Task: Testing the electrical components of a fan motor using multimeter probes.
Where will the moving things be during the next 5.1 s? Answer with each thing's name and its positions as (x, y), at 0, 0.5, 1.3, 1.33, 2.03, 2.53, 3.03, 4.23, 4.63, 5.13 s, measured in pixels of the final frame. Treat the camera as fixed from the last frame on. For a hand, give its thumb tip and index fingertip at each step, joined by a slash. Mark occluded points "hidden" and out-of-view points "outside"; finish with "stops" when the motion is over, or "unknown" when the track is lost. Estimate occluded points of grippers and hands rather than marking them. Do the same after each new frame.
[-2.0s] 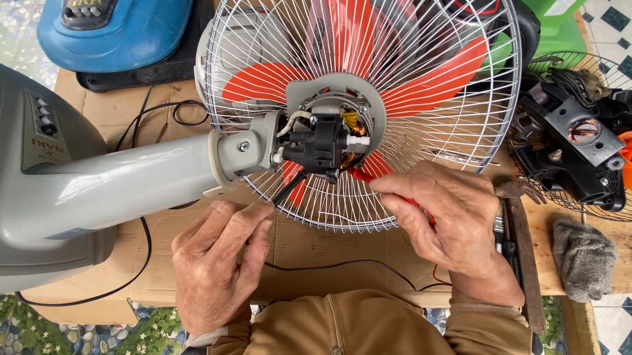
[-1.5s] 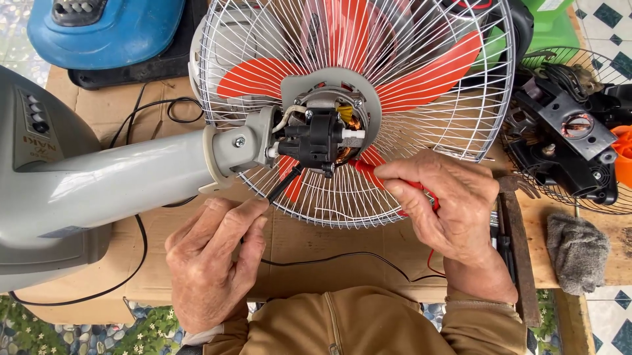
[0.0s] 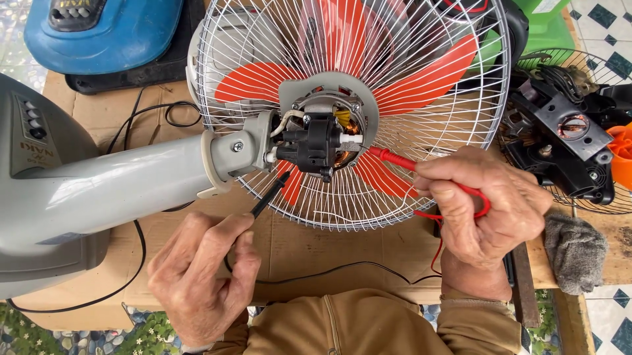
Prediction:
red multimeter probe: (404, 163) (393, 144) (391, 141) (390, 141) (392, 139) (380, 146) (382, 149) stops
black multimeter probe: (264, 203) (245, 201) (239, 187) (239, 187) (236, 203) (288, 211) (290, 215) (326, 200) stops
left hand: (240, 225)/(250, 226) (219, 227)/(223, 223) (226, 211)/(226, 200) (230, 206)/(230, 195) (214, 233)/(217, 226) (265, 230)/(270, 231) (266, 244)/(270, 237) (298, 227)/(318, 221) (302, 227)/(318, 221) (296, 228)/(315, 222)
right hand: (440, 178)/(428, 163) (421, 157)/(409, 141) (419, 152)/(407, 138) (418, 153)/(406, 136) (418, 152)/(408, 133) (381, 169)/(380, 154) (394, 176)/(391, 151) (400, 173)/(395, 150) (390, 177)/(389, 154) (403, 174)/(398, 151)

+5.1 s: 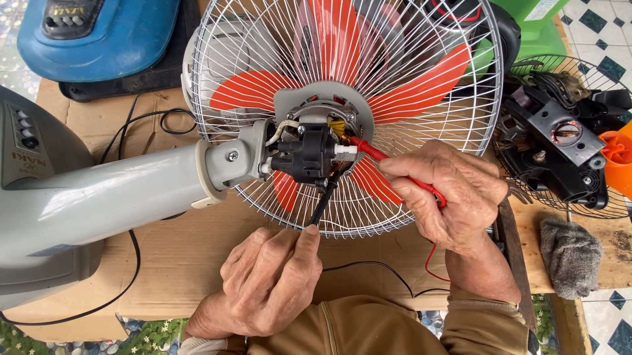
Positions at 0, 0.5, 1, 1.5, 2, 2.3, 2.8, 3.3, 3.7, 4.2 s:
red multimeter probe: (380, 157) (383, 159) (387, 160) (392, 157) (389, 157) (386, 156) (391, 157) (422, 155) (406, 152) (382, 155)
right hand: (399, 182)/(394, 159) (397, 182)/(392, 158) (400, 179)/(392, 159) (399, 179)/(397, 160) (397, 180)/(392, 162) (394, 180)/(388, 161) (398, 180)/(393, 163) (508, 198)/(470, 179) (418, 183)/(415, 164) (395, 183)/(391, 159)

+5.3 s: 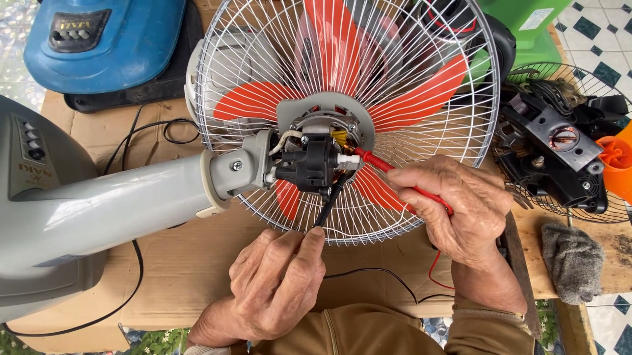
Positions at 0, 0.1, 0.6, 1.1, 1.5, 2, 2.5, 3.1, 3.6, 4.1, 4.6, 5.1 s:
red multimeter probe: (387, 169) (386, 166) (383, 168) (391, 160) (390, 156) (391, 154) (387, 157) (384, 159) (388, 156) (393, 157) (392, 160) (385, 167)
right hand: (402, 192)/(396, 169) (402, 191)/(398, 169) (399, 191)/(393, 169) (414, 181)/(401, 160) (420, 170)/(405, 155) (417, 173)/(403, 152) (410, 175)/(397, 155) (409, 172)/(395, 156) (419, 166)/(402, 153) (417, 174)/(404, 156) (408, 183)/(400, 161) (400, 189)/(396, 164)

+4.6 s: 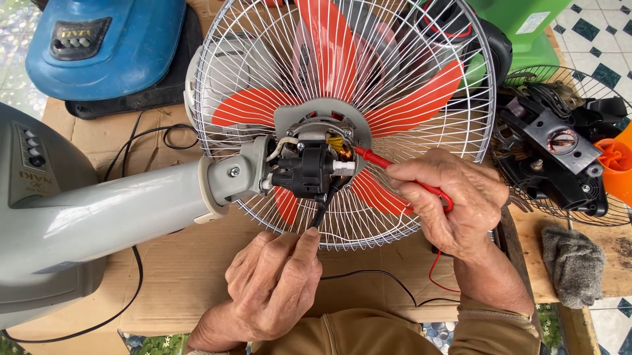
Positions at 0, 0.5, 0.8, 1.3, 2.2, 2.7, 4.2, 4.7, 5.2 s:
red multimeter probe: (387, 166) (381, 173) (407, 189) (378, 209) (376, 210) (378, 210) (382, 209) stops
left hand: (291, 237)/(310, 233) (292, 237)/(312, 233) (297, 242)/(317, 236) (299, 240)/(318, 234) (306, 243)/(321, 239) (308, 240)/(321, 238) (308, 243)/(321, 241) (305, 244)/(320, 240) (307, 251)/(319, 244)
right hand: (403, 189)/(395, 167) (395, 195)/(391, 170) (435, 219)/(428, 200) (378, 244)/(375, 219) (382, 244)/(376, 222) (378, 238)/(378, 220) (390, 238)/(385, 220) stops

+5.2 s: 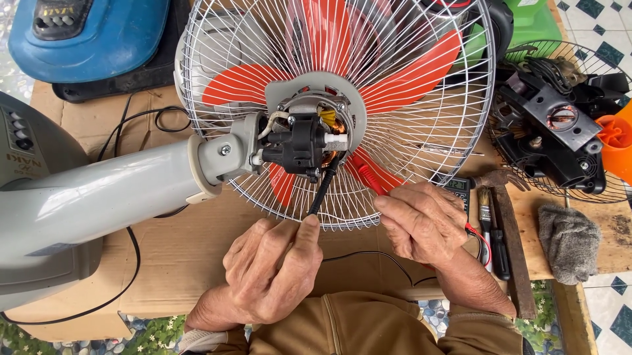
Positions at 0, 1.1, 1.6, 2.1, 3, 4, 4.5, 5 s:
red multimeter probe: (377, 187) (371, 191) (356, 185) stops
left hand: (299, 227)/(311, 221) (291, 221)/(307, 222) (286, 230)/(305, 224) (291, 230)/(305, 224) (300, 232)/(309, 225) (299, 232)/(310, 225) (299, 234)/(310, 228) (293, 231)/(309, 227)
right hand: (384, 217)/(378, 200) (376, 221)/(370, 203) (355, 212)/(356, 200) (354, 210)/(355, 202) (364, 219)/(360, 205) stops

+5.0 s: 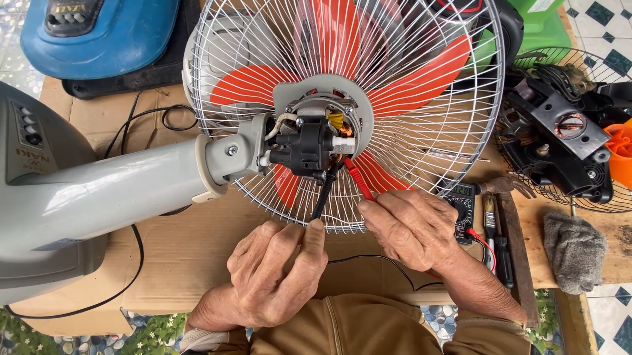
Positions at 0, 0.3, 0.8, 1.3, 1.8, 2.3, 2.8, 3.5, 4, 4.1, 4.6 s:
red multimeter probe: (364, 191) (372, 195) (372, 201) (374, 198) (381, 190) (379, 189) (375, 189) (373, 191) (371, 189) (372, 189) (376, 190)
black multimeter probe: (320, 205) (321, 208) (319, 207) (320, 204) (308, 216) (319, 216) (316, 213) (257, 218) (266, 210) (269, 205) (257, 196)
left hand: (299, 231)/(315, 228) (299, 237)/(315, 231) (298, 232)/(314, 229) (297, 231)/(315, 228) (284, 248)/(297, 243) (298, 244)/(311, 241) (290, 247)/(309, 243) (244, 249)/(240, 244) (255, 236)/(252, 231) (258, 228)/(252, 224) (240, 213)/(237, 209)
right hand: (370, 217)/(365, 207) (378, 226)/(376, 211) (380, 221)/(375, 214) (382, 228)/(378, 212) (392, 206)/(387, 196) (397, 208)/(388, 195) (393, 206)/(383, 194) (393, 209)/(380, 196) (396, 204)/(383, 196) (397, 203)/(383, 195) (401, 202)/(386, 192)

